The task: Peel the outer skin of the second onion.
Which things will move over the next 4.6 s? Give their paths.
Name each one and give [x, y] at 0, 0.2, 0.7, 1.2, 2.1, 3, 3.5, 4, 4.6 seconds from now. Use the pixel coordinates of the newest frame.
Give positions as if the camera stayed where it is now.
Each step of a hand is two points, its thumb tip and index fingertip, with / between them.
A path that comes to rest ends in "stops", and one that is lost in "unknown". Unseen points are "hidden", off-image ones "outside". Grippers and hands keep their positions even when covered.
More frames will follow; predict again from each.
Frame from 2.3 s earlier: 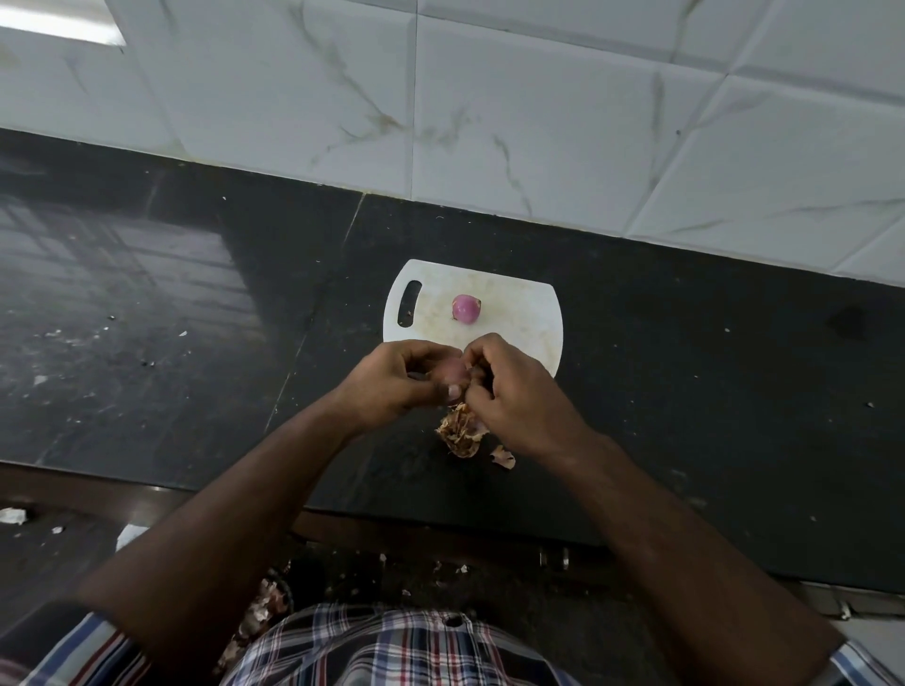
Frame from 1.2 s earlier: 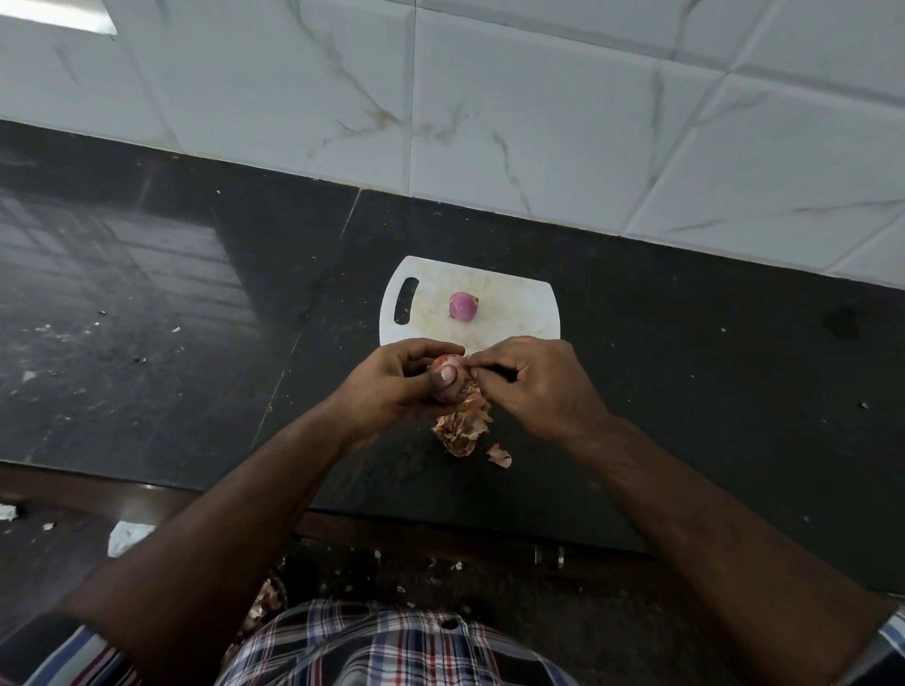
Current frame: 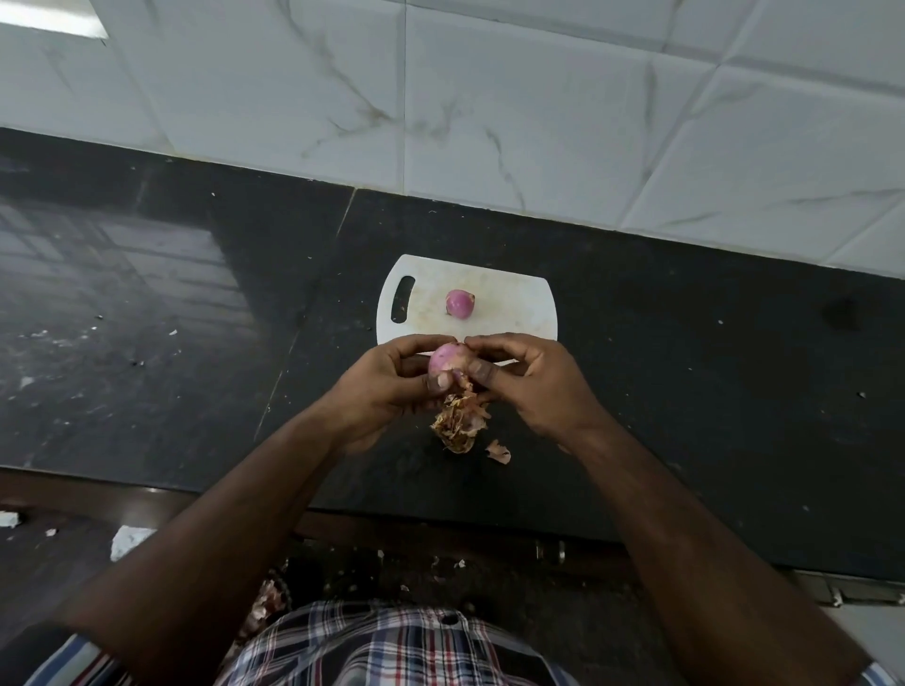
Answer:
left hand: [447, 385]/[456, 351] [448, 377]/[452, 354] [455, 370]/[462, 357] [458, 367]/[464, 360] [440, 355]/[452, 360] [439, 352]/[460, 366] [438, 360]/[451, 353] [452, 373]/[457, 356] [450, 364]/[456, 348]
right hand: [467, 362]/[464, 339] [474, 363]/[468, 337] [463, 384]/[456, 351] [476, 365]/[461, 358] [486, 362]/[479, 340] [485, 362]/[472, 340] [461, 374]/[464, 352] [462, 392]/[461, 364] [469, 376]/[463, 352]

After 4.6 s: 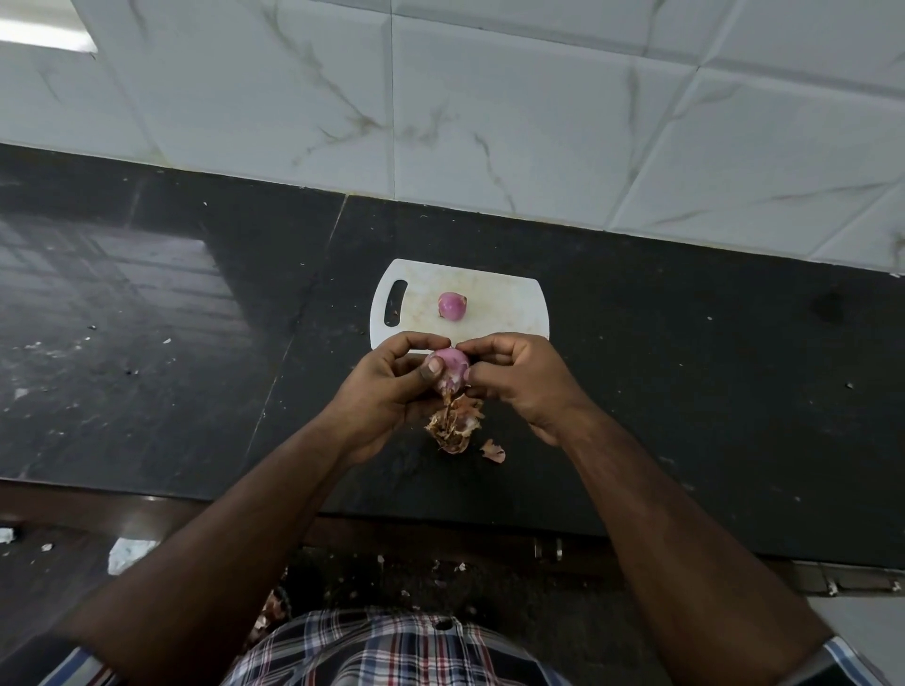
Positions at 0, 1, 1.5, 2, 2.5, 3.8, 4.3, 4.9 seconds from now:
small red onion: [450, 371] [441, 371] [443, 372] [445, 372] [449, 377] [445, 389] stops
right hand: [461, 375]/[455, 352] [483, 358]/[479, 348] [459, 385]/[455, 346] [469, 368]/[457, 348] [455, 376]/[450, 347] [445, 395]/[446, 361] [452, 373]/[450, 355] [467, 379]/[454, 361]

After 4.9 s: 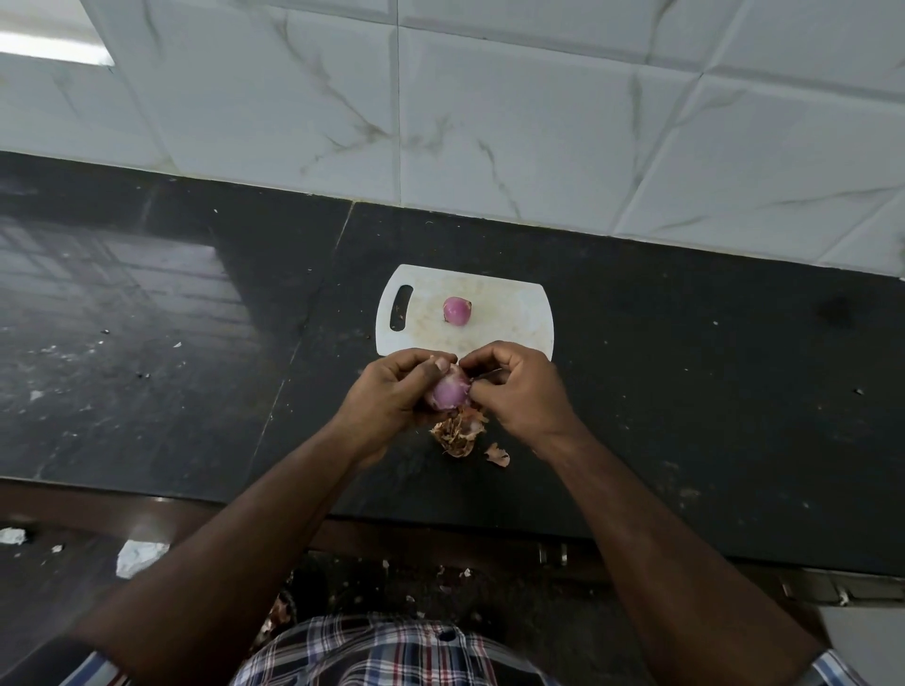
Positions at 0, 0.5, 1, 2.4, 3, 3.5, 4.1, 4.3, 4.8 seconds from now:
small red onion: [448, 389] [442, 378] [440, 384] [446, 387] [443, 385] [441, 386] [434, 385] [429, 384] [441, 380]
left hand: [441, 362]/[452, 363] [453, 398]/[451, 366] [447, 399]/[447, 368] [455, 393]/[467, 370] [451, 401]/[449, 370] [434, 398]/[448, 368] [437, 403]/[446, 368] [427, 400]/[447, 360] [447, 415]/[445, 360]
right hand: [471, 383]/[458, 365] [462, 375]/[459, 366] [472, 376]/[468, 355] [481, 370]/[469, 350] [471, 377]/[465, 352] [475, 359]/[470, 346] [474, 368]/[471, 347] [482, 371]/[473, 361] [450, 394]/[453, 357]

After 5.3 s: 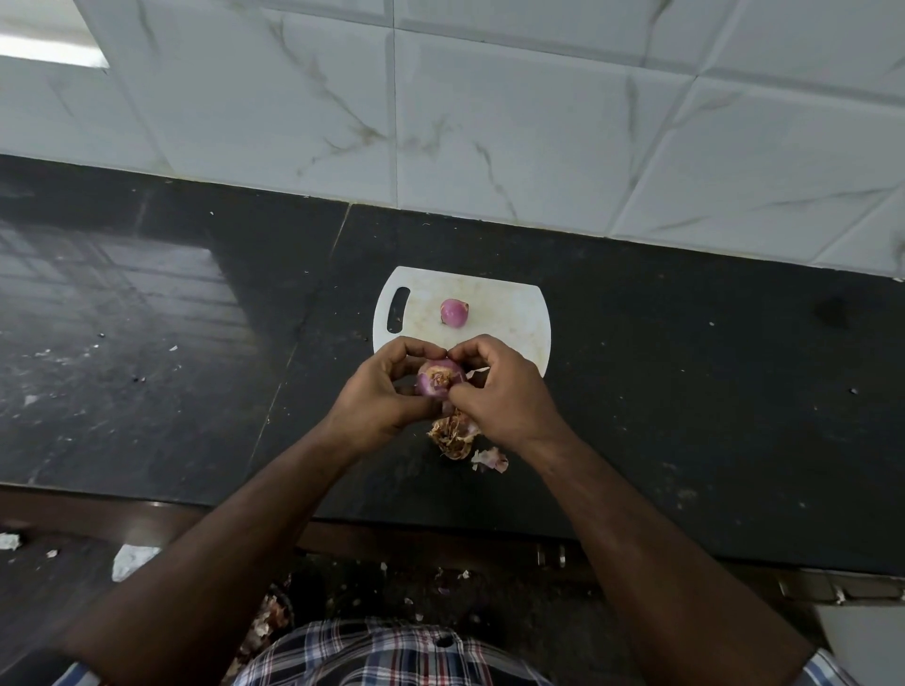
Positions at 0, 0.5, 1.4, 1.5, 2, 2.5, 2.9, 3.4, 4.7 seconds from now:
left hand: [448, 413]/[442, 360] [441, 405]/[443, 359] [450, 391]/[437, 362] [444, 381]/[435, 356] [440, 368]/[435, 350] [443, 378]/[441, 350] [437, 372]/[431, 350] [443, 365]/[435, 351] [416, 354]/[440, 349]
right hand: [449, 391]/[450, 356] [455, 381]/[452, 358] [446, 378]/[458, 366] [455, 378]/[463, 366] [439, 388]/[446, 358] [454, 393]/[449, 361] [458, 374]/[452, 355] [459, 380]/[451, 354] [475, 373]/[470, 350]

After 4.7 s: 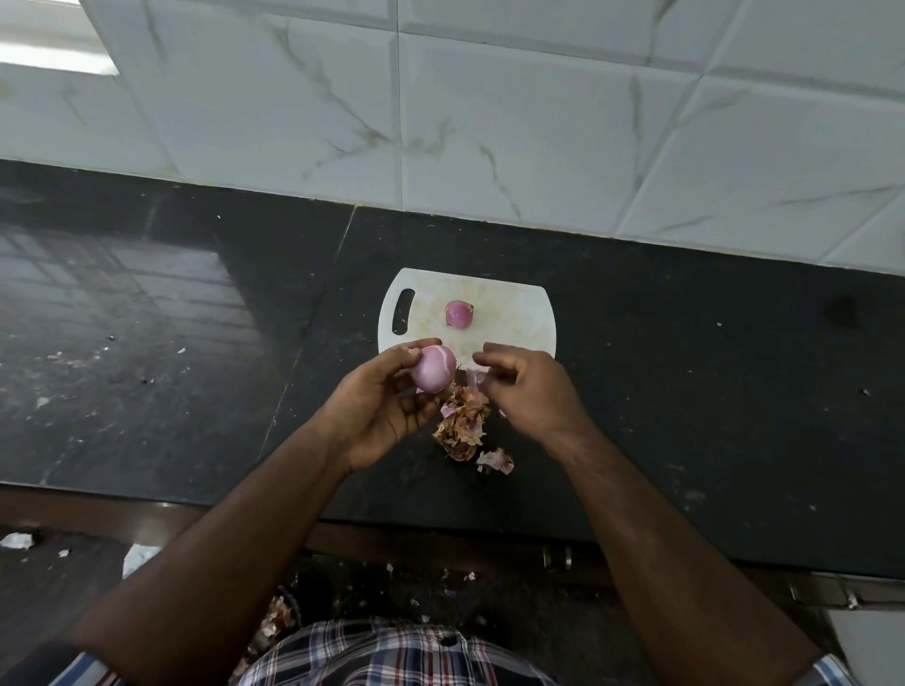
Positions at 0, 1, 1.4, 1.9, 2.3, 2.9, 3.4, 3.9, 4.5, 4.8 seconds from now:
small red onion: [433, 369] [448, 373] [450, 369] [451, 366] [454, 373] [450, 362] [458, 359] [460, 368] [465, 368] [460, 361]
left hand: [421, 356]/[445, 350] [449, 371]/[456, 352] [448, 370]/[458, 346] [462, 372]/[455, 351] [456, 369]/[457, 355] [469, 383]/[459, 342] [470, 384]/[464, 343] [478, 395]/[471, 348] [473, 392]/[474, 349] [470, 388]/[467, 344]
right hand: [480, 374]/[475, 351] [443, 380]/[450, 347] [451, 376]/[453, 345] [452, 376]/[455, 345] [447, 373]/[458, 346] [454, 367]/[456, 345] [467, 378]/[466, 345] [470, 380]/[472, 352] [461, 372]/[473, 350] [470, 364]/[471, 347]

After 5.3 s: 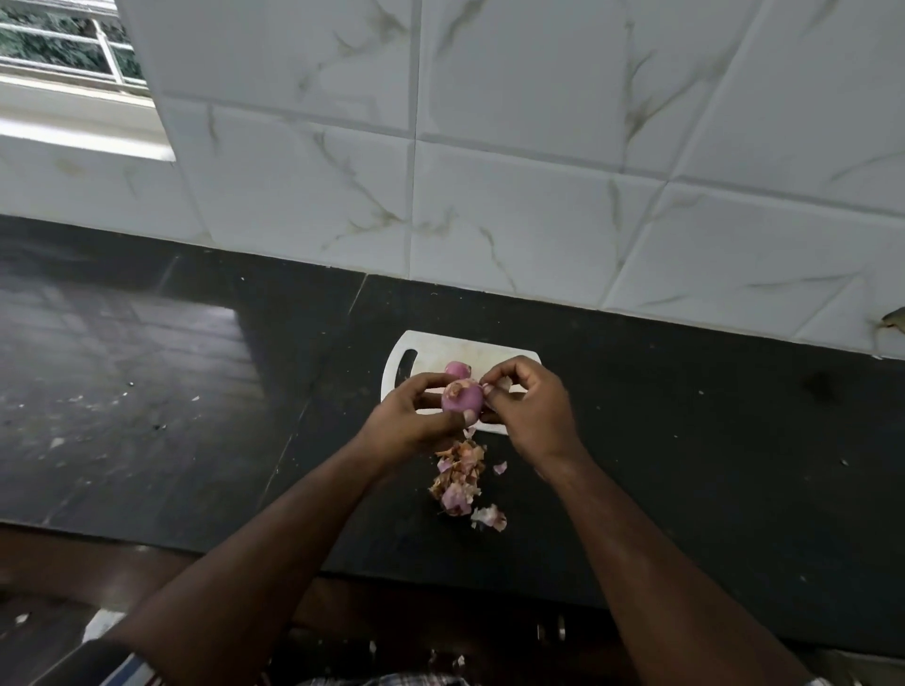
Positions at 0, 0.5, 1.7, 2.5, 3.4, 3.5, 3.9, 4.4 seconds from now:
small red onion: [462, 399] [457, 401] [447, 404] [437, 405] [425, 404] [432, 408] stops
left hand: [470, 419]/[462, 383] [462, 421]/[465, 381] [448, 424]/[467, 392] [437, 397]/[452, 397] [426, 386]/[437, 397] [433, 388]/[445, 401] [434, 387]/[446, 403] [441, 389]/[447, 410]
right hand: [487, 388]/[485, 383] [493, 406]/[486, 399] [459, 408]/[461, 394] [456, 408]/[455, 390] [457, 412]/[461, 391] [439, 407]/[446, 372] [426, 428]/[441, 405] [453, 418]/[462, 417]

